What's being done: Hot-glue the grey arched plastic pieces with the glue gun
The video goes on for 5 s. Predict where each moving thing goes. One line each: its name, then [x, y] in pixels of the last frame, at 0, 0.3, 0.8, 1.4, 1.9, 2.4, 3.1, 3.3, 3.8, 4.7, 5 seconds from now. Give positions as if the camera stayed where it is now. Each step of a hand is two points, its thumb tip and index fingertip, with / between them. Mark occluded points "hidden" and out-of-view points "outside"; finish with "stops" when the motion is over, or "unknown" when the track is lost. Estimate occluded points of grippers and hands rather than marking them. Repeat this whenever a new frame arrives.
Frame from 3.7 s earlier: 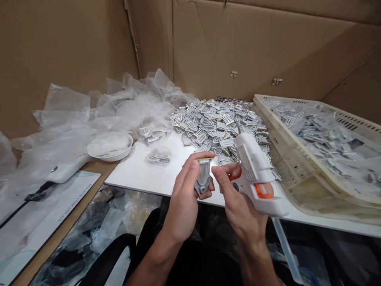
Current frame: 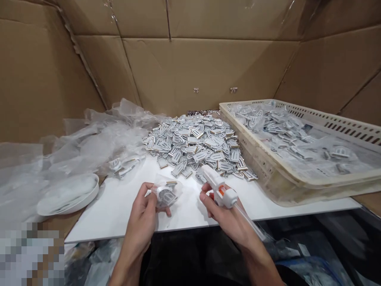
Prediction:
white hot glue gun: [219, 187] [207, 186] [189, 182] [202, 185] [212, 184] [218, 181] [194, 182] [163, 186] [167, 231] [173, 236] [189, 233]
small clear plastic bag: [168, 193] [178, 191] [167, 185] [121, 167] hidden hidden hidden hidden hidden hidden hidden
grey arched plastic piece: [166, 195] [176, 198] [163, 191] [136, 190] [136, 190] [139, 183] [96, 193] [79, 227] [67, 256] [112, 236] [120, 232]
left hand: [162, 186]/[160, 193] [169, 185]/[179, 189] [160, 184]/[161, 187] [120, 162]/[123, 162] [133, 177]/[136, 172] [150, 180]/[146, 177] [101, 188]/[111, 184] [100, 212]/[99, 211] [92, 234]/[88, 235] [132, 225]/[129, 220] [138, 222]/[136, 219]
right hand: [200, 191]/[203, 190] [186, 195]/[191, 187] [179, 193]/[175, 193] [186, 194]/[186, 194] [194, 192]/[194, 194] [204, 183]/[206, 197] [186, 189]/[184, 189] [170, 196]/[163, 194] [170, 242]/[172, 238] [176, 243]/[168, 236] [194, 245]/[183, 238]

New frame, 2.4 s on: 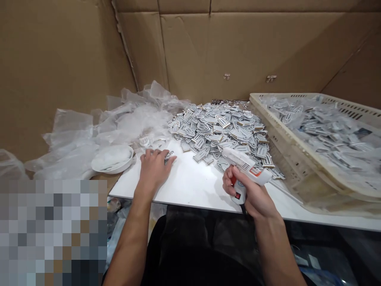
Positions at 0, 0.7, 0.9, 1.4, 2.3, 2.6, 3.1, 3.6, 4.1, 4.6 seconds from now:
white hot glue gun: [245, 168] [217, 166] [187, 165] [188, 202] [194, 207] [207, 209] [206, 219] [239, 176] [235, 169] [232, 176]
grey arched plastic piece: [165, 159] [137, 158] [125, 181] [116, 200] [147, 194] [153, 193] [164, 193] [189, 182] [194, 173] [198, 175]
left hand: [173, 158]/[169, 155] [138, 155]/[145, 154] [137, 174]/[135, 173] [130, 190]/[127, 191] [161, 190]/[157, 186] [166, 189]/[162, 187] [176, 191]/[173, 188] [200, 182]/[198, 184] [206, 171]/[200, 167] [208, 176]/[203, 176]
right hand: [231, 167]/[229, 181] [209, 171]/[206, 170] [192, 175]/[186, 172] [189, 212]/[192, 208] [196, 213]/[189, 206] [211, 219]/[202, 211] [211, 215]/[202, 212] [212, 182]/[217, 181] [214, 175]/[213, 173] [210, 181]/[214, 181]

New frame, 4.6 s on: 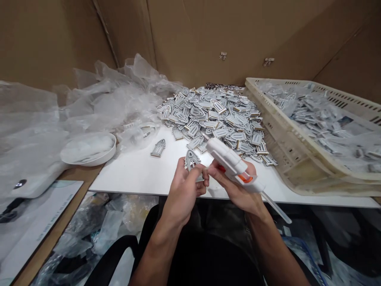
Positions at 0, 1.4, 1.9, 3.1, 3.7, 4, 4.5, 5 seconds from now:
white hot glue gun: [231, 164] [221, 162] [220, 162] [256, 183] [250, 208] [249, 208] [253, 208] [253, 208]
grey arched plastic piece: [193, 164] [198, 165] [201, 170] [188, 180] [187, 184] stops
left hand: [205, 166]/[199, 165] [203, 171]/[204, 171] [211, 173]/[206, 168] [180, 178]/[199, 164] [182, 183]/[198, 165] [183, 183]/[198, 163] [187, 184]/[199, 176] [187, 183]/[200, 171]
right hand: [207, 171]/[211, 170] [199, 170]/[207, 165] [197, 176]/[207, 172] [227, 187]/[228, 189] [218, 215]/[232, 211] [218, 215]/[230, 210] [221, 216]/[233, 213] [221, 212]/[234, 211]

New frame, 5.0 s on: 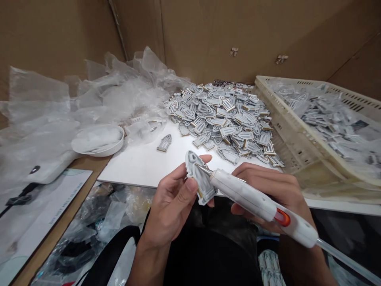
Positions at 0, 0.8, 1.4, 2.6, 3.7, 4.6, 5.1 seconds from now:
white hot glue gun: [262, 206] [253, 202] [261, 202] [259, 201] [261, 204] [262, 208] [248, 210]
left hand: [197, 177]/[210, 165] [205, 176]/[205, 162] [208, 175]/[209, 161] [213, 176]/[215, 165] [214, 177]/[216, 166] [212, 176]/[209, 185] [207, 176]/[210, 176]
right hand: [229, 207]/[242, 208] [224, 209]/[241, 206] [230, 204]/[243, 206] [229, 205]/[245, 206] [228, 207]/[250, 209] [263, 209]/[254, 208] [238, 192]/[240, 199]

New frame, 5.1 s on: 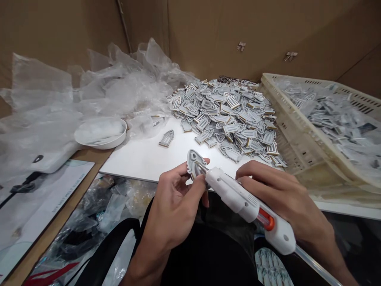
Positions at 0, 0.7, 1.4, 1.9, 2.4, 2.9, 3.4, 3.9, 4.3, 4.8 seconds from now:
white hot glue gun: [250, 207] [260, 201] [248, 166] [257, 175] [247, 197] [247, 197] [249, 196] [257, 196] [259, 198] [260, 205]
grey arched plastic piece: [198, 168] [202, 170] [205, 170] [201, 179] [194, 174] [195, 173] [196, 175] [199, 177] [201, 177] [203, 176]
left hand: [210, 172]/[213, 172] [214, 170]/[214, 165] [216, 167]/[208, 165] [206, 167]/[215, 168] [186, 158]/[202, 150] [193, 157]/[204, 152] [192, 162]/[200, 145] [196, 164]/[203, 147] stops
right hand: [241, 189]/[242, 196] [245, 182]/[241, 183] [219, 167]/[225, 171] [230, 178]/[234, 177] [224, 204]/[233, 193] [225, 201]/[237, 195] [224, 201]/[239, 196] [229, 203]/[248, 199] [232, 206]/[248, 200] [233, 207]/[245, 203]

